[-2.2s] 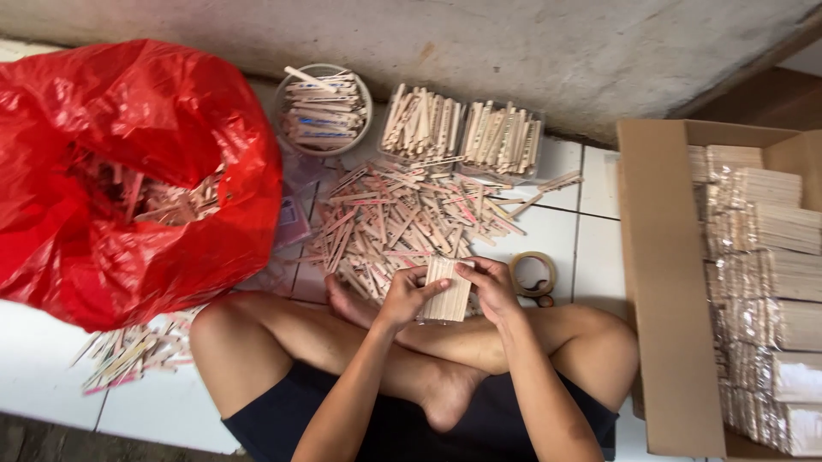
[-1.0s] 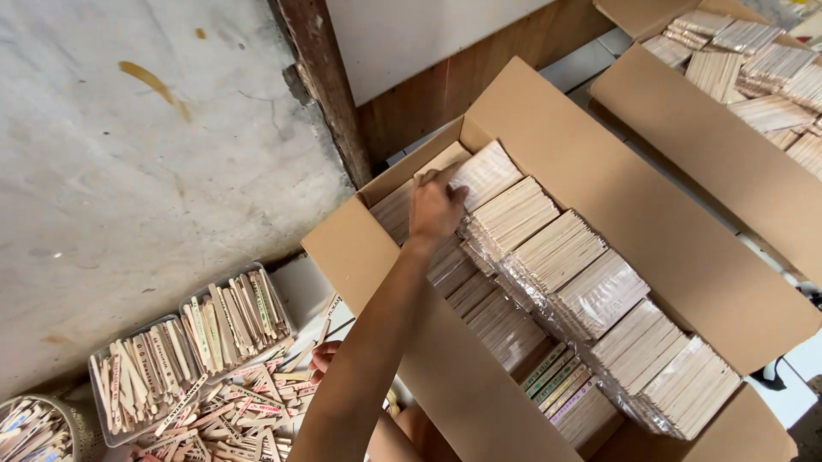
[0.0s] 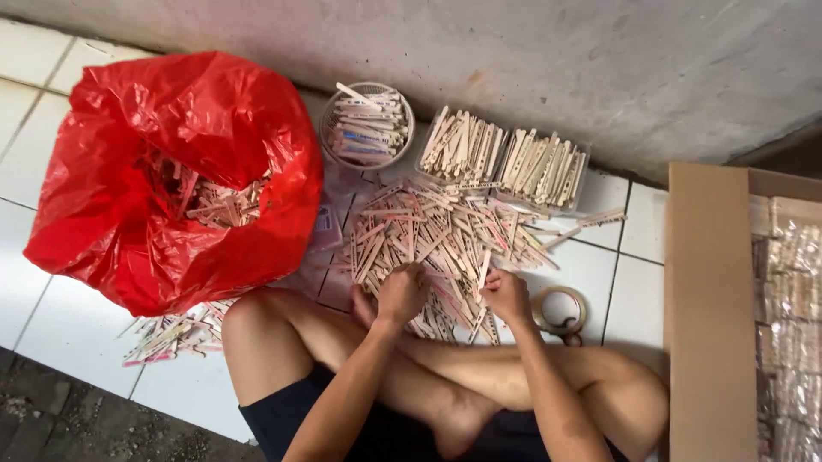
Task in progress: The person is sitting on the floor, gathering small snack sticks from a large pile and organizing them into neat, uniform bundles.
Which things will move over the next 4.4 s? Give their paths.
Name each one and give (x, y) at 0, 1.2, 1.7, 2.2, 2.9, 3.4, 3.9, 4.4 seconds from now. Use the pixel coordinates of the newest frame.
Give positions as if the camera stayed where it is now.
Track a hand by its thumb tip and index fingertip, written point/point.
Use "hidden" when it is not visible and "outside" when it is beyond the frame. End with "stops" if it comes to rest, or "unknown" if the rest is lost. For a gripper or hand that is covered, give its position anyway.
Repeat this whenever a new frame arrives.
unwrapped bundle of wooden sticks: (484, 272) (448, 293) (457, 294) (463, 281) (451, 297) (450, 277) (450, 299) (454, 292)
left hand: (427, 283)/(423, 275) (452, 289)/(453, 266) (422, 264)/(426, 259) (450, 292)/(460, 285) (406, 244)/(399, 246) (439, 299)/(444, 289) (443, 286)/(452, 277) (406, 259)/(409, 264)
right hand: (481, 293)/(486, 284) (445, 296)/(455, 293) (452, 290)/(459, 283) (460, 278)/(464, 271) (449, 303)/(451, 293) (442, 279)/(446, 271) (437, 303)/(442, 294) (446, 289)/(453, 281)

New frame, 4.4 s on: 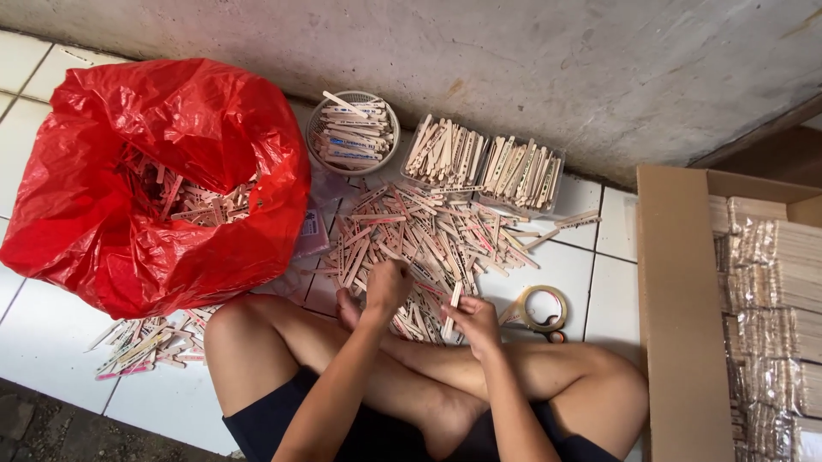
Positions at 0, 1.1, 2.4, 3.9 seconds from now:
unwrapped bundle of wooden sticks: (452, 309) (456, 299) (457, 293) (448, 317)
left hand: (404, 276)/(407, 281) (434, 310)/(442, 302) (439, 299)/(444, 294) (402, 248)/(410, 245)
right hand: (444, 306)/(451, 299) (450, 296)/(457, 292) (448, 290)/(454, 287) (436, 318)/(438, 313)

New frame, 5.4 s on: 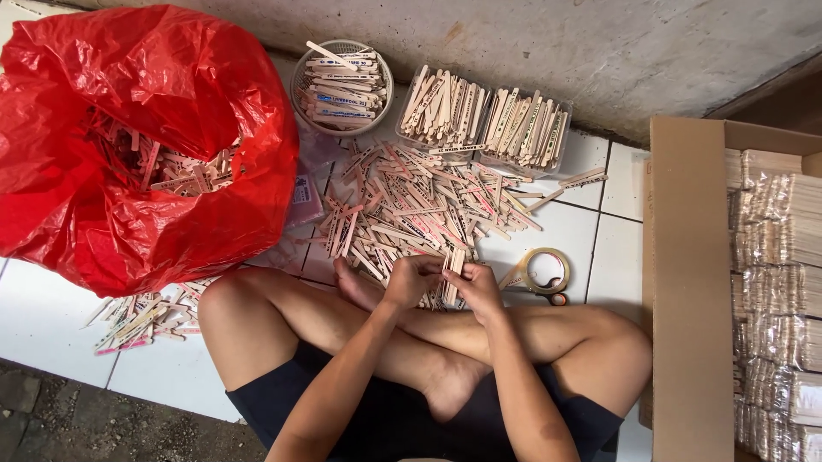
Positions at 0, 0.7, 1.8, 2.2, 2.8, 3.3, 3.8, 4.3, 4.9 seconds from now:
unwrapped bundle of wooden sticks: (453, 276) (442, 289) (462, 272) (469, 258) (456, 268) (462, 267) (452, 269) (447, 275) (443, 279)
left hand: (442, 283)/(446, 262) (439, 275)/(440, 264) (416, 226)/(421, 223) (430, 262)/(434, 256) (421, 258)/(423, 252) (448, 282)/(453, 276) (441, 281)/(440, 278) (436, 267)/(431, 247) (419, 243)/(420, 242)
right hand: (444, 272)/(447, 268) (432, 291)/(434, 288) (452, 265)/(454, 263) (458, 260)/(462, 257) (446, 271)/(450, 279) (451, 260)/(454, 263) (442, 267)/(444, 266) (435, 275)/(441, 281) (424, 280)/(448, 291)

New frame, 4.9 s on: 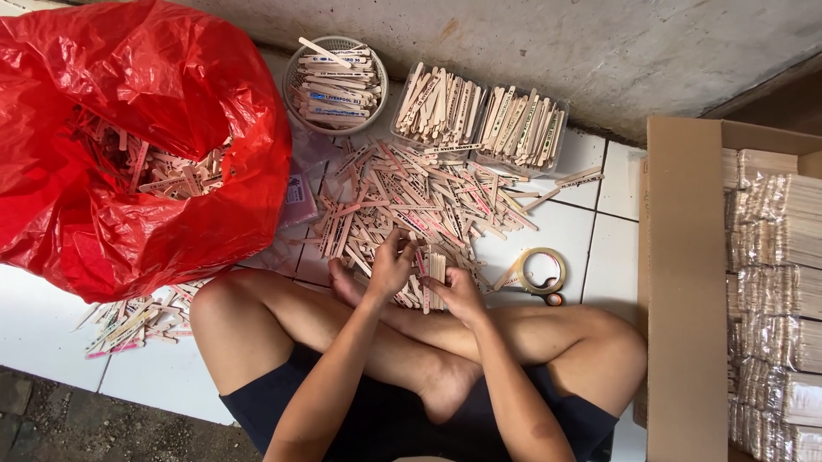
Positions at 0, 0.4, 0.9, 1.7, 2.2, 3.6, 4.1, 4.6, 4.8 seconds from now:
left hand: (411, 242)/(412, 241) (392, 235)/(394, 230) (425, 269)/(427, 258) (423, 268)/(426, 264) (424, 272)/(428, 263) (443, 274)/(443, 259) (439, 273)/(438, 260) stops
right hand: (416, 280)/(440, 291) (420, 275)/(433, 285) (423, 277)/(434, 287) (425, 277)/(430, 280) (424, 279)/(432, 287) (420, 291)/(421, 288) (440, 278)/(437, 270) (437, 282)/(444, 270) (434, 282)/(442, 268)

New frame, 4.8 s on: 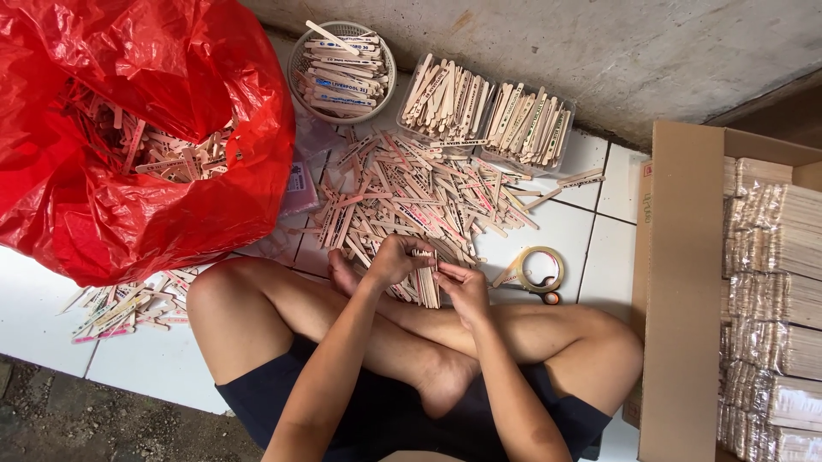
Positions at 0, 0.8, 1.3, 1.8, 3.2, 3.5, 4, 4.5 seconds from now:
unwrapped bundle of wooden sticks: (426, 278) (437, 285) (440, 290) (448, 285) (457, 275) (450, 286) (471, 272) (458, 269)
left hand: (436, 266)/(434, 253) (449, 276)/(452, 260) (446, 284)/(454, 251) (414, 224)/(427, 221) (429, 253)/(436, 242) (447, 258)/(455, 258) (448, 219)/(446, 224) (438, 237)/(435, 234)
right hand: (432, 276)/(440, 263) (418, 288)/(425, 262) (420, 287)/(419, 273) (428, 283)/(425, 284) (441, 266)/(438, 263) (426, 282)/(424, 274) (459, 254)/(458, 251) (444, 262)/(444, 254)

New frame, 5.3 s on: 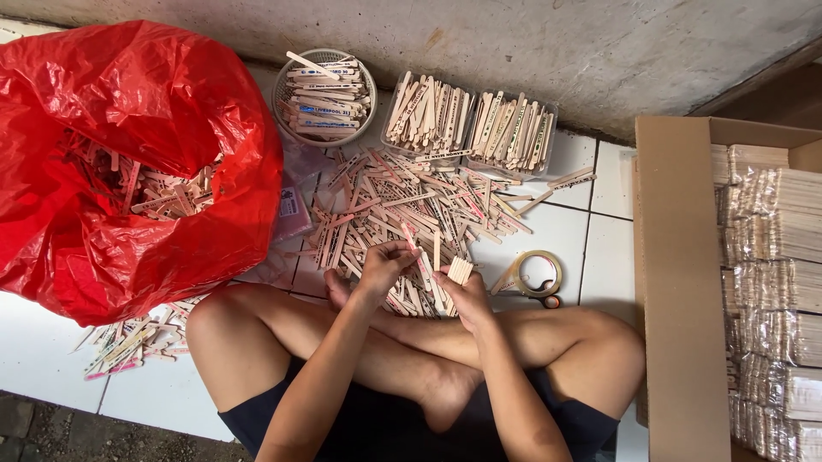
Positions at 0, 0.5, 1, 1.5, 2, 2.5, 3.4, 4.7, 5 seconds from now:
left hand: (419, 252)/(415, 251) (429, 272)/(430, 263) (426, 265)/(426, 260) (428, 261)/(428, 255) (432, 267)/(434, 259) (428, 275)/(434, 273) (431, 280)/(433, 272) (437, 291)/(444, 283) (417, 277)/(426, 274)
right hand: (433, 275)/(437, 272) (434, 273)/(441, 272) (432, 276)/(441, 270) (430, 280)/(436, 278) (427, 282)/(433, 281) (431, 277)/(441, 272) (427, 285)/(433, 280) (443, 273)/(447, 268) (447, 275)/(455, 267)

